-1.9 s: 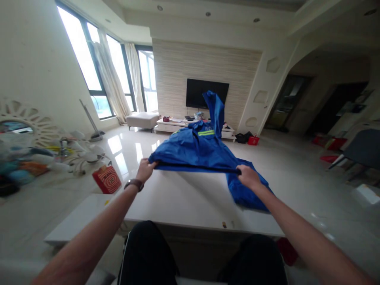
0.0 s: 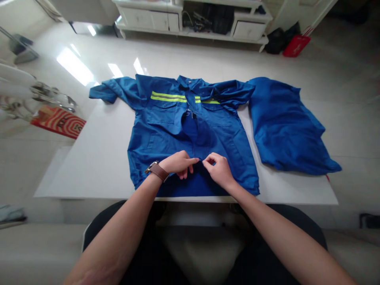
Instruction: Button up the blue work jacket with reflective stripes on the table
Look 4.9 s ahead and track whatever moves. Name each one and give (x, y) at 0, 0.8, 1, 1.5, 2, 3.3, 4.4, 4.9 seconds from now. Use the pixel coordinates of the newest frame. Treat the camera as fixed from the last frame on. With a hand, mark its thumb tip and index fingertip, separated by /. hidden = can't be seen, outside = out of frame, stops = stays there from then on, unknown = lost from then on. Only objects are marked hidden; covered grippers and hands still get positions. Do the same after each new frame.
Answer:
blue work jacket with reflective stripes: (191, 133) (195, 136) (196, 136) (197, 136) (196, 136) (193, 147) (191, 157) (194, 156)
left hand: (201, 161)/(193, 174) (204, 160)/(201, 169) (202, 162)/(201, 171) (201, 159)/(202, 168) (201, 160)/(200, 169) (167, 168)/(168, 157) (185, 167)/(190, 158) (196, 164)/(196, 160)
right hand: (204, 163)/(204, 169) (203, 167)/(202, 165) (203, 169)/(202, 168) (204, 166)/(202, 165) (208, 164)/(205, 168) (209, 169)/(211, 163) (211, 159)/(212, 159) (191, 127)/(191, 122)

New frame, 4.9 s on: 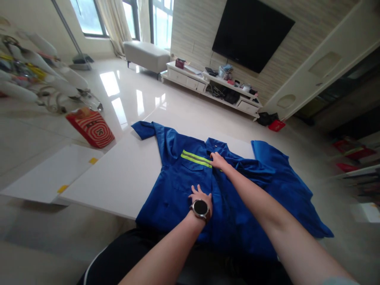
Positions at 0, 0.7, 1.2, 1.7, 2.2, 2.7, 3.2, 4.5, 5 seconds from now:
blue work jacket with reflective stripes: (208, 190) (210, 191) (209, 191) (210, 191) (211, 192) (211, 194) (207, 191) (196, 173) (200, 177)
left hand: (211, 199)/(209, 194) (208, 196)/(206, 193) (208, 195)/(204, 192) (208, 195)/(204, 191) (208, 198)/(208, 193) (210, 196)/(206, 192) (206, 206)/(207, 190) (202, 216)/(199, 188) (191, 230)/(201, 216)
right hand: (210, 162)/(210, 159) (213, 160)/(212, 160) (213, 163)/(211, 161) (213, 163)/(212, 164) (216, 159)/(215, 160) (258, 164)/(259, 164) (215, 174)/(222, 171) (234, 163)/(233, 158) (295, 273)/(287, 259)

